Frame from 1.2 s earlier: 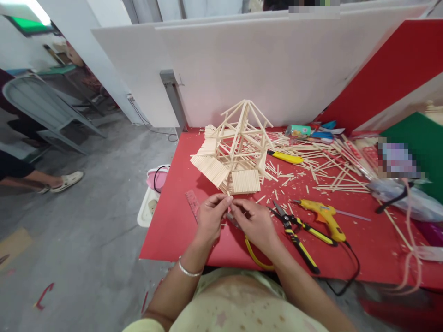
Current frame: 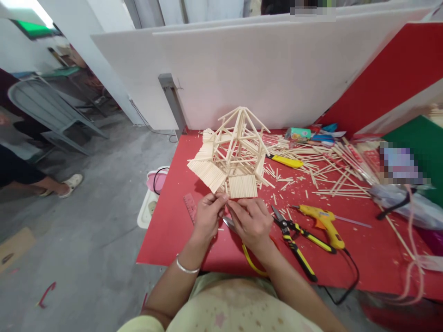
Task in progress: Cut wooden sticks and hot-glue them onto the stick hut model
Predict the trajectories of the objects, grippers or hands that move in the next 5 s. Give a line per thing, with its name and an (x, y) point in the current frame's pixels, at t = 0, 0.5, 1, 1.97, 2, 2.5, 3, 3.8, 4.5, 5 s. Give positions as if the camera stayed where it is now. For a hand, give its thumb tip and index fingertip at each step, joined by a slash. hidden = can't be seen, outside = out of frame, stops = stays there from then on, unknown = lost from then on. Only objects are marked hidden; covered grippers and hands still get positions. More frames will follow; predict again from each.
yellow hot glue gun: (324, 219) (324, 219) (324, 219) (324, 219) (324, 219) (321, 217) (300, 205) (250, 176) (248, 178) (250, 180)
right hand: (234, 210)/(229, 202) (234, 205)/(230, 198) (235, 204)/(230, 198) (233, 207)/(231, 198) (236, 208)/(234, 198) (323, 223)/(333, 224) unknown

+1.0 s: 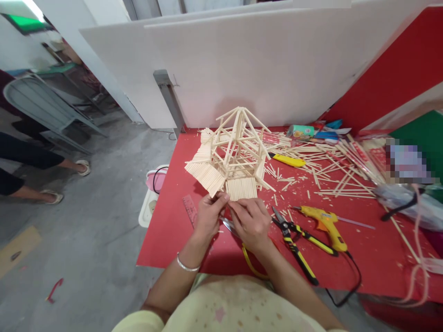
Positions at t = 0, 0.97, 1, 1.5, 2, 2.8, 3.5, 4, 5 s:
yellow hot glue gun: (325, 220) (325, 220) (325, 220) (323, 219) (302, 208) (249, 181) (247, 184) (249, 186) (253, 193)
left hand: (231, 195)/(225, 198) (231, 194)/(225, 198) (230, 194)/(225, 198) (225, 205)/(223, 206) (223, 207)/(223, 207) (224, 204)/(223, 205) (224, 200)/(223, 202) stops
right hand: (234, 208)/(229, 202) (232, 212)/(230, 202) (235, 213)/(233, 203) (325, 225)/(336, 226) unknown

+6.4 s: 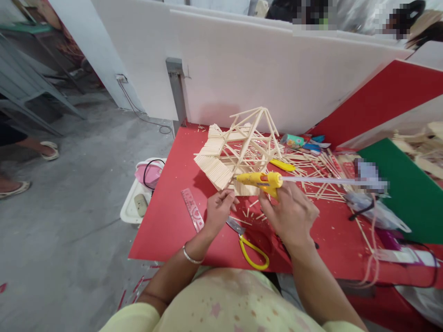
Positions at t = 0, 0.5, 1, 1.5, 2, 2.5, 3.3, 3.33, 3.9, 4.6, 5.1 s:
yellow hot glue gun: (264, 181) (264, 181) (264, 181) (264, 181) (275, 183) (270, 186) (267, 179) (267, 179) (271, 183) (267, 183) (268, 181)
left hand: (234, 193)/(237, 199) (234, 195)/(236, 198) (240, 197)/(237, 197) (239, 197)/(238, 198) (240, 197)/(238, 197) (241, 196)/(239, 197) (240, 196)/(238, 197) (240, 196)/(238, 197) (240, 196)/(233, 183) stops
right hand: (267, 192)/(271, 188) (265, 190)/(272, 189) (264, 191)/(272, 188) (264, 191)/(271, 188) (267, 191)/(280, 194) (265, 195)/(278, 195) (265, 189)/(273, 185) (265, 189)/(273, 185) (268, 192)/(276, 190) (263, 192)/(273, 192) (264, 190)/(273, 187)

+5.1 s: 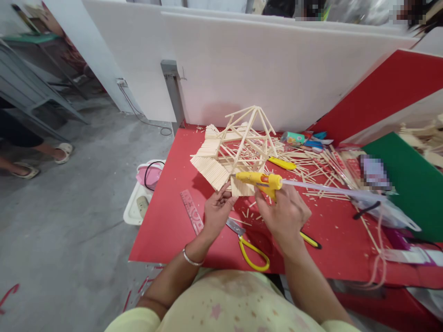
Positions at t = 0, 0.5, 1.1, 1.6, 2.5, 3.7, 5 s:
yellow hot glue gun: (264, 181) (264, 180) (266, 183) (264, 180) (273, 183) (323, 217) (326, 222)
short wooden stick: (228, 184) (228, 184) (227, 184) (227, 184) (228, 183) (224, 189) (229, 197)
left hand: (236, 198)/(229, 182) (236, 198)/(229, 182) (233, 194)/(233, 191) (229, 191)/(232, 192) (230, 193)/(232, 191) (229, 193)/(230, 196) (233, 202)/(232, 209)
right hand: (261, 190)/(270, 187) (261, 190)/(270, 187) (261, 192)/(271, 193) (261, 190)/(269, 187) (267, 193)/(281, 196) (324, 215)/(320, 212) (288, 218)/(288, 212)

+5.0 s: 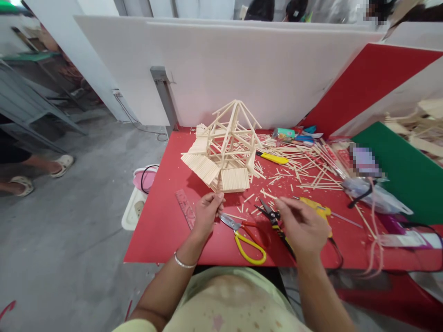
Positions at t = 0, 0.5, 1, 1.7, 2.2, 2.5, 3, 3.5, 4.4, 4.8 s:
short wooden stick: (219, 191) (233, 211) (218, 197) (219, 183) (220, 180) (220, 180) (220, 181) (220, 182) (229, 188) (248, 209)
left hand: (224, 195)/(224, 203) (227, 213)/(229, 215) (221, 201)/(219, 200) (220, 186)/(217, 192) (220, 184)/(219, 190) (221, 183)/(219, 190) (221, 183)/(220, 189) (219, 183)/(218, 190) (225, 205)/(226, 201) (244, 218)/(248, 218)
right hand: (275, 204)/(276, 200) (243, 204)/(239, 207) (227, 217)/(226, 211) (225, 201)/(223, 197) (226, 196)/(223, 193) (226, 195)/(225, 193) (228, 194)/(225, 190) (228, 195)/(226, 188) (236, 206)/(235, 197) (255, 215)/(251, 211)

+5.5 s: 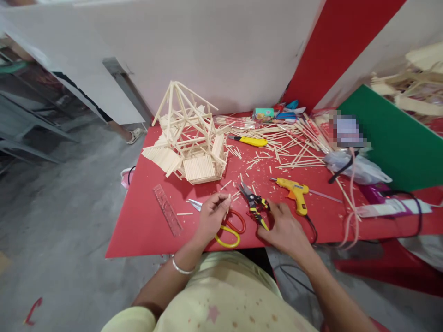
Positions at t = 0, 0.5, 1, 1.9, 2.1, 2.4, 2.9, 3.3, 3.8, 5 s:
black and yellow cutting pliers: (257, 207) (251, 222) (241, 211) (243, 216) (241, 217) (238, 219) (232, 221) (229, 221) (237, 223) (247, 203)
short wooden stick: (228, 200) (226, 194) (227, 188) (228, 188) (227, 188) (223, 194) (215, 202) (213, 209) (214, 208) (197, 202)
left hand: (231, 199)/(231, 200) (227, 199)/(230, 198) (226, 202)/(229, 206) (227, 205)/(231, 208) (226, 205)/(230, 210) (222, 207)/(226, 212) (216, 208)/(218, 212) (215, 211)/(219, 214) (217, 213)/(220, 218) (198, 203)/(200, 201)
right hand: (262, 224)/(267, 201) (251, 237)/(243, 213) (246, 232)/(245, 202) (249, 236)/(248, 207) (249, 238)/(246, 208) (246, 237)/(239, 212) (241, 236)/(234, 214) (237, 238)/(232, 215) (237, 237)/(233, 217) (249, 213)/(257, 195)

